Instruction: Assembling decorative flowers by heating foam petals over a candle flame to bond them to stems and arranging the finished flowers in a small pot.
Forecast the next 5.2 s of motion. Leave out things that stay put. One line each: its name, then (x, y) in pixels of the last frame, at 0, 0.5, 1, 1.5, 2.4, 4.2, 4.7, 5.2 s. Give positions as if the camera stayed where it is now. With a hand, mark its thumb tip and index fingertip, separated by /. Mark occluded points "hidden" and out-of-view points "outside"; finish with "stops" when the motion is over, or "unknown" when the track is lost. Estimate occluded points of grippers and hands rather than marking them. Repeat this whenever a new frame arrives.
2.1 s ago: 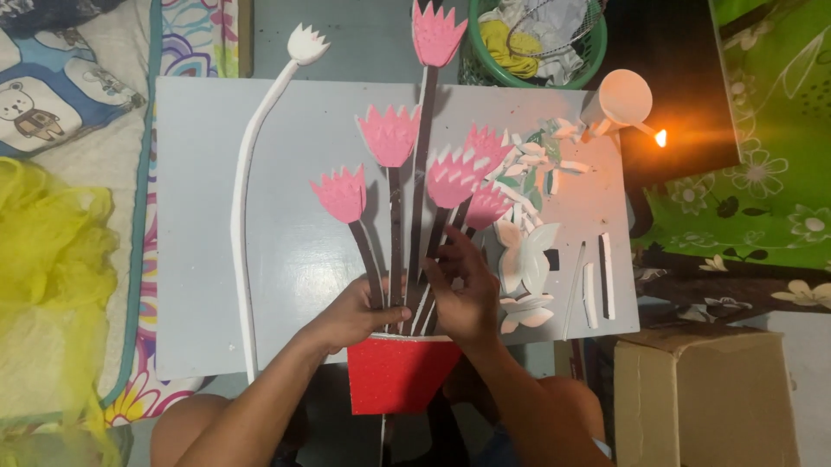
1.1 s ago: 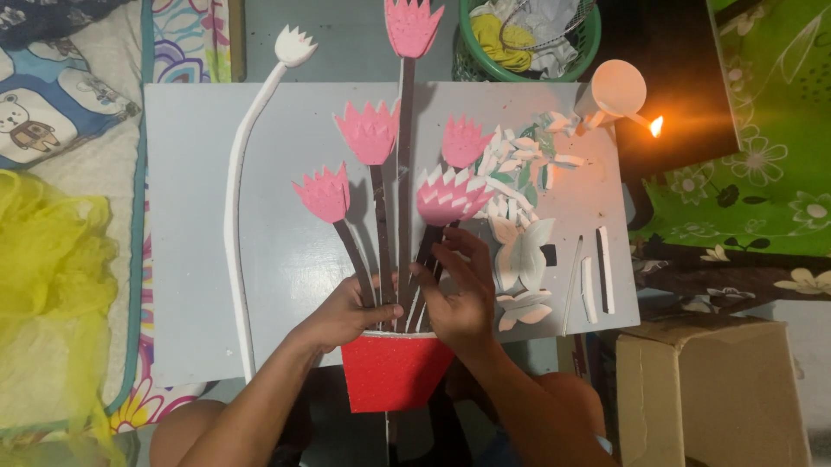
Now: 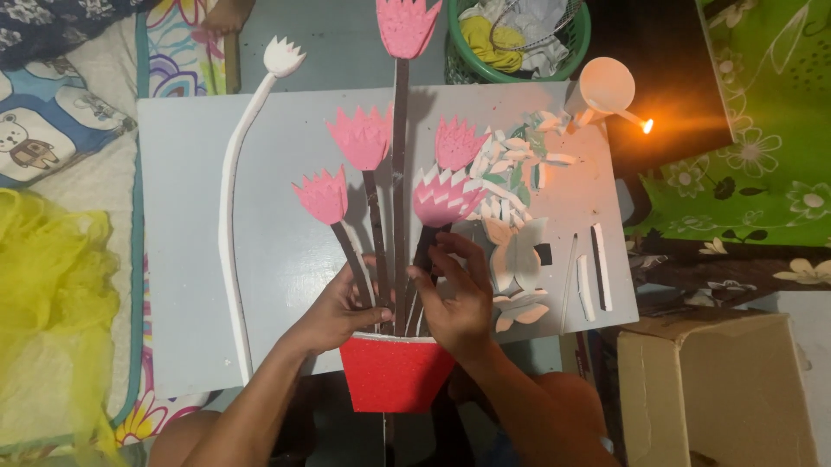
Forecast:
red foam pot with pink flowers: (395, 265) (396, 261) (393, 258) (392, 257) (391, 258) (391, 261) (381, 252) (377, 254)
right hand: (408, 268)/(425, 254) (409, 267)/(428, 256) (406, 272)/(423, 259) (401, 274)/(418, 263) (407, 279)/(415, 253) (407, 290)/(424, 251) (395, 288)/(410, 253) (393, 290)/(406, 254)

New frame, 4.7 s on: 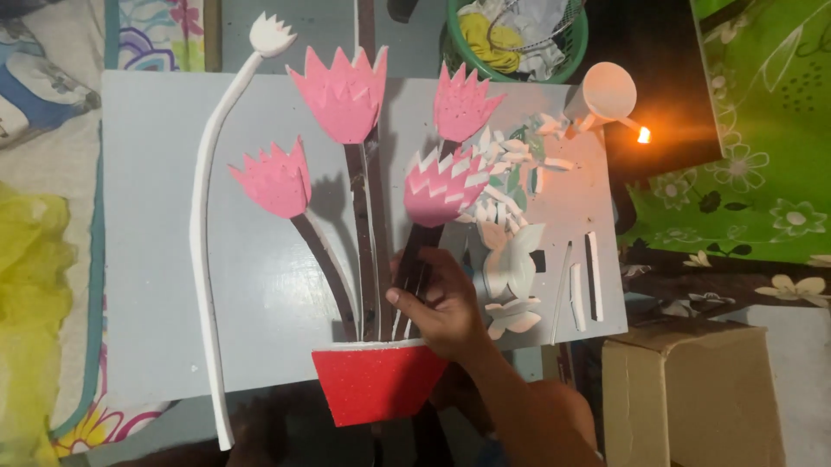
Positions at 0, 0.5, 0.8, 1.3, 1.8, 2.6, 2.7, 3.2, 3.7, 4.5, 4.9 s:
foam flower with long curved stem: (197, 227) (197, 227) (197, 227) (197, 227) (197, 227) (197, 227) (197, 227) (197, 227) (201, 247) (363, 224) (379, 229)

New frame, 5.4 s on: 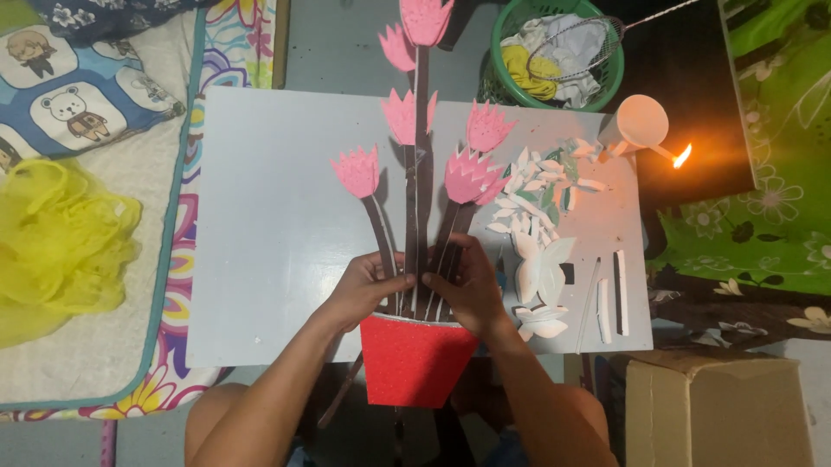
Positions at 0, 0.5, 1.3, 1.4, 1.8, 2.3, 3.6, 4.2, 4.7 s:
left hand: (415, 285)/(415, 267) (419, 281)/(412, 256) (416, 279)/(407, 245) (416, 279)/(408, 245) (418, 286)/(413, 248) (416, 293)/(414, 255) (404, 282)/(402, 258) (393, 274)/(395, 259) (400, 283)/(397, 252)
right hand: (428, 278)/(440, 241) (430, 278)/(440, 238) (430, 279)/(444, 242) (430, 279)/(444, 243) (429, 281)/(443, 244) (429, 279)/(442, 243) (477, 241)/(473, 230) (440, 287)/(427, 251) (431, 279)/(423, 268)

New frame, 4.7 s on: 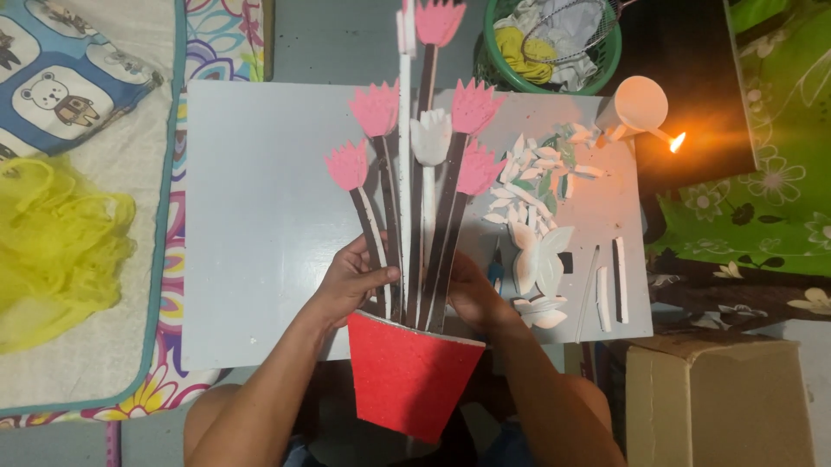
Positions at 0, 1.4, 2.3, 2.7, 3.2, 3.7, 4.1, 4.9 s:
red foam pot with pink flowers: (414, 258) (344, 243) (404, 245) (403, 236) stops
foam flower with long curved stem: (405, 227) (421, 243) (495, 234) (407, 250) (444, 258) (295, 216) (289, 238) (272, 236)
foam flower with straighter stem: (427, 249) (443, 268) (532, 256) (441, 266) (474, 246) (309, 222) (280, 226) (266, 239)
left hand: (396, 275)/(391, 244) (335, 248)/(334, 221) (387, 232)/(357, 198) (409, 249)/(427, 231) (443, 303)/(453, 288) (316, 221)/(310, 216) (296, 232)/(270, 219) (255, 223)/(253, 213)
right hand: (426, 271)/(418, 259) (417, 288)/(417, 276) (502, 257)/(480, 233) (412, 285)/(409, 252) (479, 230)/(461, 226) (446, 255)/(445, 241) (431, 270)/(434, 254) (425, 282)/(429, 256)

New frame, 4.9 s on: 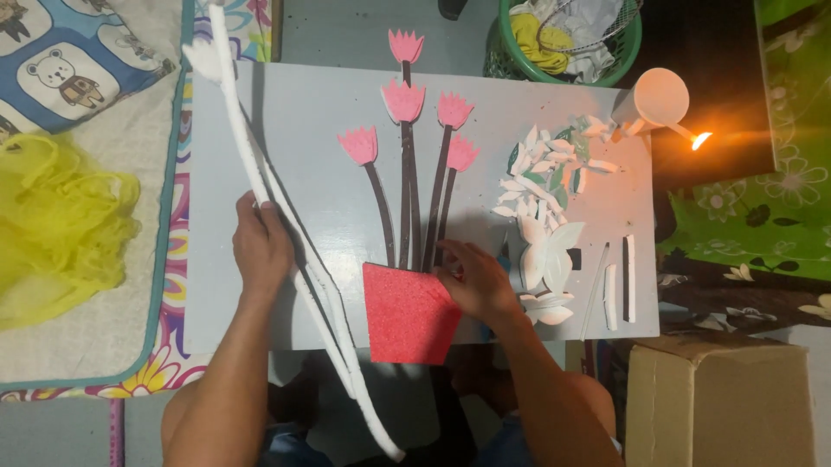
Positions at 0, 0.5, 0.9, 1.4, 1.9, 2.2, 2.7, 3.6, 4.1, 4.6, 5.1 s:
foam flower with straighter stem: (275, 223) (285, 229) (293, 226) (293, 226) (293, 226) (293, 226) (293, 226) (293, 226) (293, 226) (285, 220) (266, 218)
left hand: (264, 206)/(262, 196) (303, 202)/(257, 180) (386, 235)/(382, 211) (411, 248)/(419, 227) (416, 246)/(416, 227) (411, 242)/(419, 227) (409, 240)/(415, 229) (407, 241)/(416, 228) (394, 228)/(398, 207) (301, 231)/(285, 188) (288, 217)/(272, 180)
right hand: (434, 273)/(440, 246) (434, 271)/(439, 244) (433, 267)/(441, 237) (430, 264)/(436, 233) (435, 270)/(439, 233) (428, 265)/(420, 238) (426, 261)/(417, 236) (426, 259)/(424, 229) (424, 267)/(429, 233) (442, 250)/(448, 214) (437, 311)/(436, 256)

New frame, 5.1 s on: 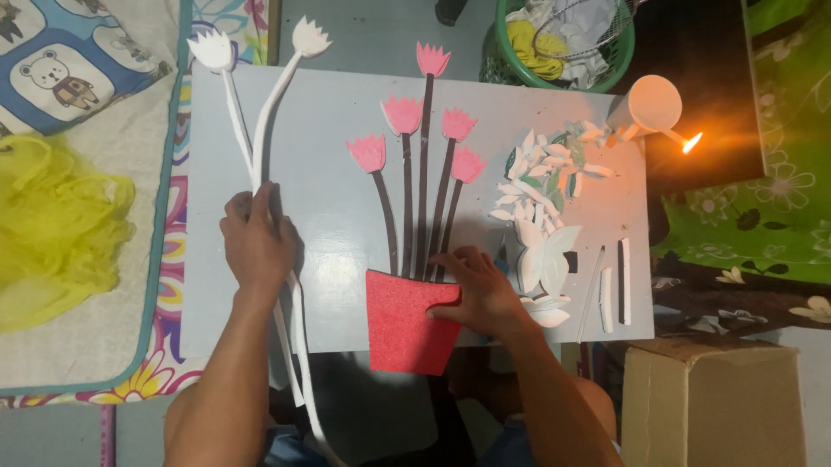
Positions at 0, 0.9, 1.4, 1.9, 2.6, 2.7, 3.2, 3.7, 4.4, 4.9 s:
red foam pot with pink flowers: (419, 235) (418, 223) (414, 219) (409, 223) (408, 212) (409, 216) (421, 206) stops
foam flower with long curved stem: (266, 233) (257, 220) stops
foam flower with straighter stem: (262, 223) (264, 196) stops
left hand: (285, 222)/(269, 186) (395, 258)/(383, 243) (393, 262)/(382, 245) (393, 260)/(374, 246) (398, 272)/(384, 251) (396, 275)/(385, 254) (399, 264)/(388, 248) (395, 255)/(381, 246) (391, 254)/(379, 251) (399, 256)/(377, 252)
right hand: (433, 316)/(432, 261) (449, 272)/(446, 243) (386, 424)/(394, 423) (391, 440)/(395, 445) (393, 394)/(390, 404) (393, 399)/(390, 410) (373, 417)/(393, 416) (375, 421)/(402, 425) (398, 427)/(413, 433) (593, 221)/(587, 239)

